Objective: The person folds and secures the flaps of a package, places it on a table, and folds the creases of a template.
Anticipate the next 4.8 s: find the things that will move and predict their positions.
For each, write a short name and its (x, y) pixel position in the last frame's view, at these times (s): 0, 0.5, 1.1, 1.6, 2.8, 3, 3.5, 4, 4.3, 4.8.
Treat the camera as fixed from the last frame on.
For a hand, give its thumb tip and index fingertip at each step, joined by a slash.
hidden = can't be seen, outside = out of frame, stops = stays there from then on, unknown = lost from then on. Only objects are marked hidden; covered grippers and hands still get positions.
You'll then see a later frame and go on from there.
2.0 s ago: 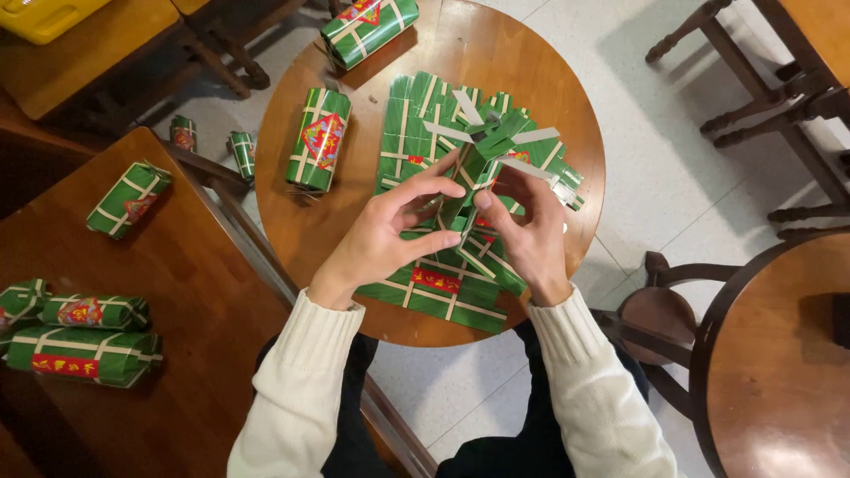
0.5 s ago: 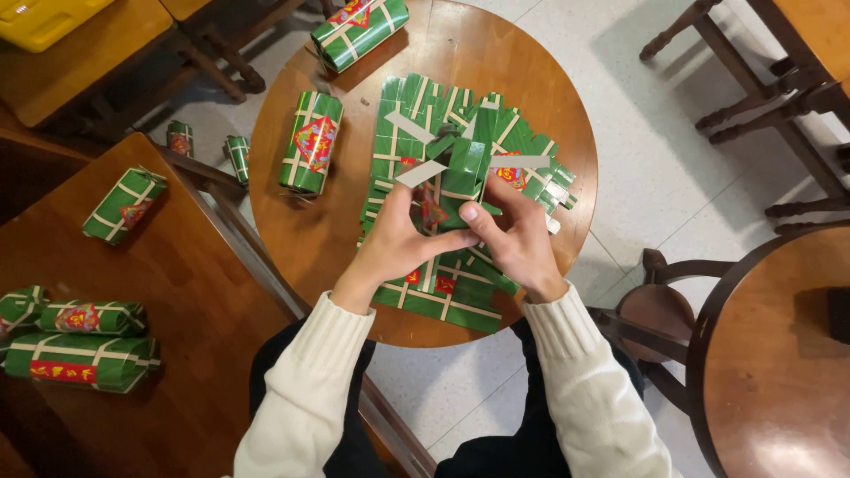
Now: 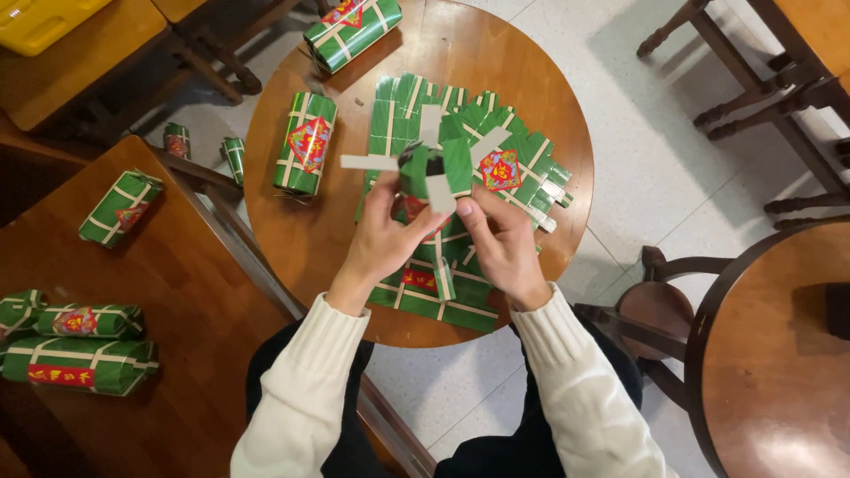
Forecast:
green cylindrical cardboard package with open flaps: (434, 183) (423, 195) (436, 201) (439, 196) (467, 177) (464, 181) (473, 176) (461, 198) (461, 181) (454, 196)
left hand: (443, 213)/(430, 180) (456, 231)/(439, 161) (455, 213)/(436, 180) (451, 201)/(437, 193) (456, 221)/(442, 170) (450, 215)/(442, 172) (452, 212)/(451, 175) (441, 226)/(433, 179) (433, 202)/(433, 156) (438, 233)/(437, 202)
right hand: (463, 203)/(462, 230) (437, 236)/(447, 214) (441, 237)/(444, 190) (439, 228)/(446, 192) (448, 209)/(474, 157) (456, 204)/(467, 158) (461, 206)/(478, 167) (451, 231)/(462, 183) (461, 221)/(474, 175) (468, 230)/(485, 175)

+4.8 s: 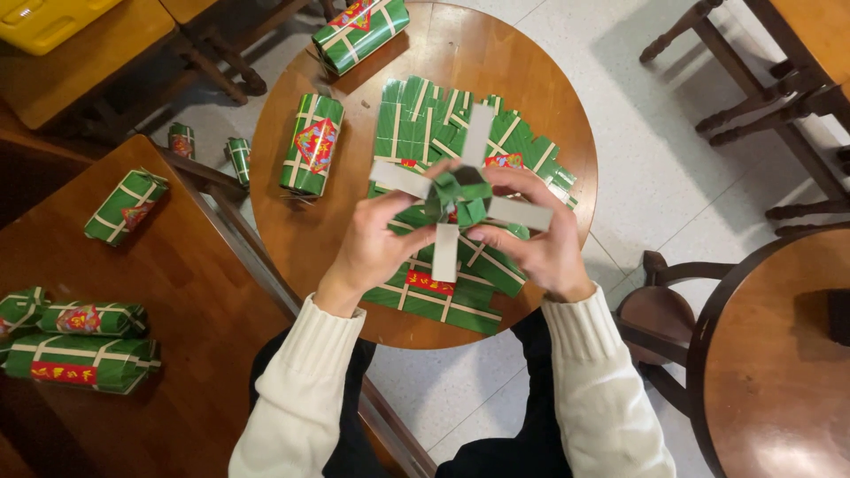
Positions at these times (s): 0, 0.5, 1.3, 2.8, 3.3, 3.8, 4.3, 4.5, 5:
left hand: (442, 234)/(442, 203) (448, 237)/(450, 195) (456, 223)/(433, 159) (449, 208)/(449, 159) (465, 238)/(463, 186) (451, 217)/(432, 198) (442, 212)/(456, 204) (444, 225)/(466, 204) (461, 225)/(429, 174)
right hand: (473, 231)/(490, 177) (475, 234)/(490, 183) (470, 222)/(491, 175) (474, 223)/(479, 189) (476, 217)/(472, 203) (474, 222)/(459, 220) (469, 220)/(464, 203) (471, 224)/(473, 202) (477, 208)/(516, 183)

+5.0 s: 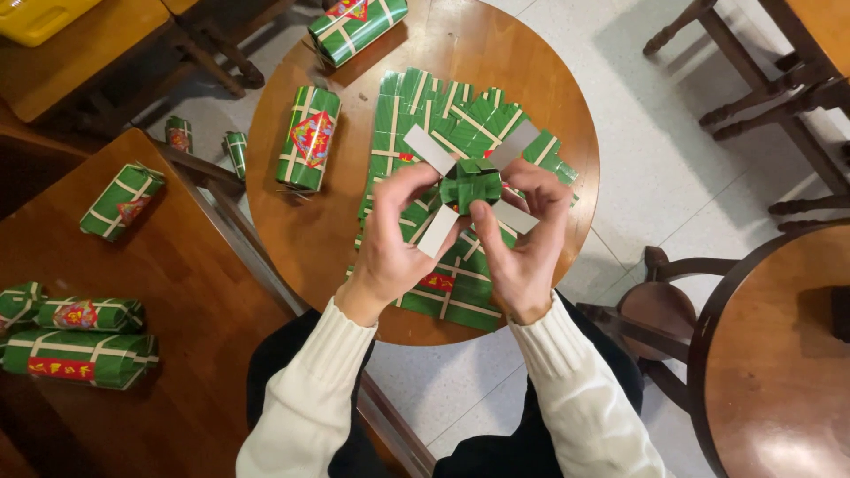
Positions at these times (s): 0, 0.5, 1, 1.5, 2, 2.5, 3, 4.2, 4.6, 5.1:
green cylindrical cardboard package with open flaps: (467, 190) (464, 192) (458, 238) (454, 244) (466, 199) (458, 214) (450, 217) stops
left hand: (462, 222)/(429, 170) (462, 218)/(464, 164) (462, 229)/(461, 187) (440, 190)/(447, 217) (430, 230)/(404, 155) (471, 244)/(448, 204) (473, 250)/(437, 213) (463, 251)/(448, 213) (464, 246)/(449, 212) (444, 249)/(445, 211)
right hand: (478, 205)/(517, 180) (476, 209)/(485, 175) (489, 212)/(481, 187) (483, 188)/(479, 195) (480, 190)/(474, 200) (486, 203)/(489, 202) (454, 244)/(462, 204) (457, 226)/(468, 205) (459, 221)/(455, 216) (453, 239)/(445, 221)

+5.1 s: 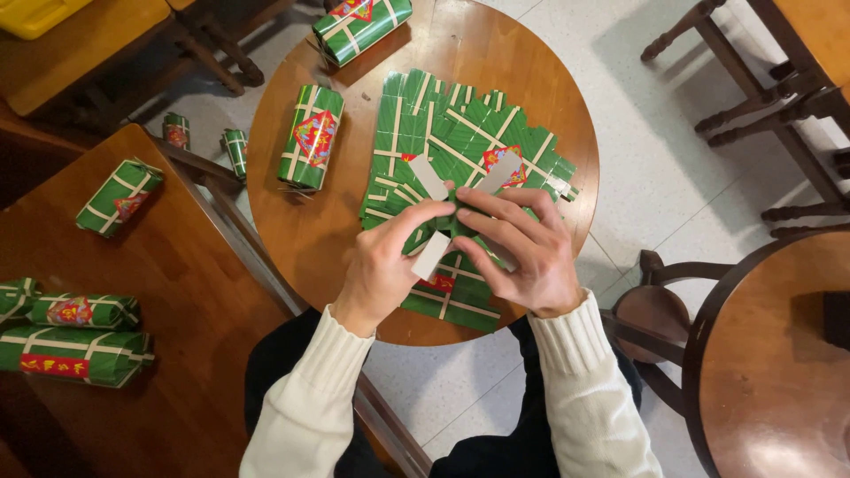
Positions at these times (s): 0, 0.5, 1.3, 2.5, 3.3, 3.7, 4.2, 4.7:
left hand: (450, 245)/(452, 207) (455, 250)/(432, 203) (460, 246)/(459, 188) (458, 247)/(465, 197) (464, 246)/(468, 199) (470, 240)/(462, 204) (466, 239)/(463, 216) (492, 246)/(463, 212)
right hand: (460, 236)/(453, 217) (460, 236)/(461, 215) (460, 239)/(463, 213) (464, 242)/(468, 207) (468, 238)/(464, 214) (482, 230)/(472, 204) (488, 247)/(481, 206) (490, 211)/(492, 180)

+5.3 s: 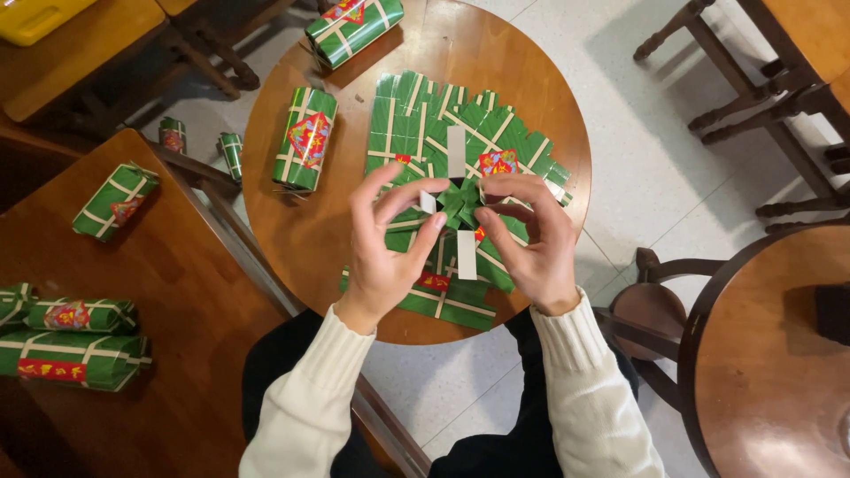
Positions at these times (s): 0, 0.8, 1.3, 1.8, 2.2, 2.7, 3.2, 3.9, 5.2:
green cylindrical cardboard package with open flaps: (460, 204) (455, 209) (459, 208) (457, 210) (457, 209) (449, 178) (458, 134) (455, 132) (458, 143)
left hand: (441, 217)/(400, 166) (432, 219)/(441, 183) (445, 221)/(445, 199) (450, 228)/(456, 217) (445, 222)/(453, 217) (459, 227)/(445, 197) (431, 203)/(435, 199) (431, 200)/(437, 202) (438, 203)/(444, 204)
right hand: (480, 210)/(487, 181) (458, 211)/(468, 177) (487, 213)/(489, 159) (473, 204)/(476, 196) (480, 204)/(467, 190) (469, 222)/(481, 214) (450, 216)/(450, 210) (461, 209)/(462, 205) (462, 204)/(465, 204)

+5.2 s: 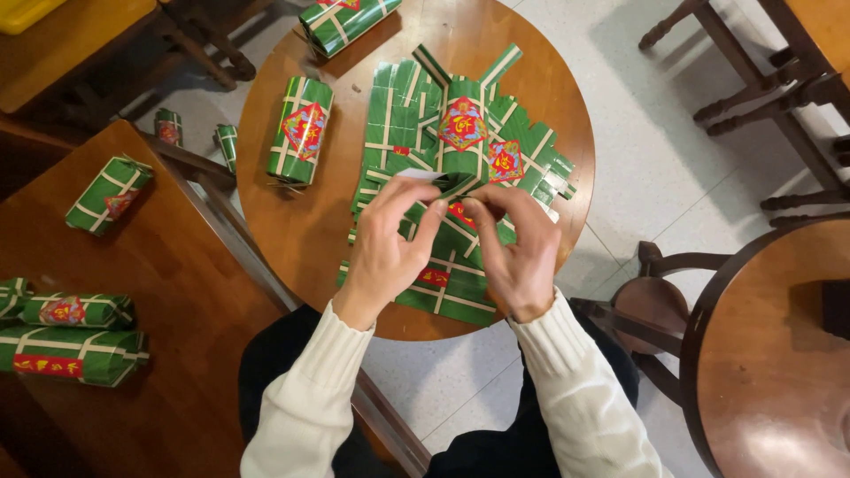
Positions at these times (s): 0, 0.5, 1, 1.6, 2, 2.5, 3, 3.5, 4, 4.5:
green cylindrical cardboard package with open flaps: (462, 135) (436, 142) (434, 146) (433, 147) (428, 148) (428, 147) (427, 151) (428, 165) (476, 195) (468, 235)
left hand: (441, 198)/(447, 198) (451, 212)/(453, 177) (460, 214)/(472, 194) (461, 213)/(473, 194) (463, 222)/(470, 202) (463, 219)/(475, 206) (459, 218)/(460, 205) (428, 214)/(414, 188) (467, 235)/(339, 146) (468, 280)/(460, 196)
right hand: (466, 198)/(468, 199) (474, 199)/(474, 197) (473, 207)/(469, 207) (467, 207)/(465, 205) (465, 210)/(464, 213) (473, 210)/(471, 210) (465, 214)/(466, 205) (444, 231)/(472, 188) (477, 235)/(504, 162) (476, 269)/(486, 203)

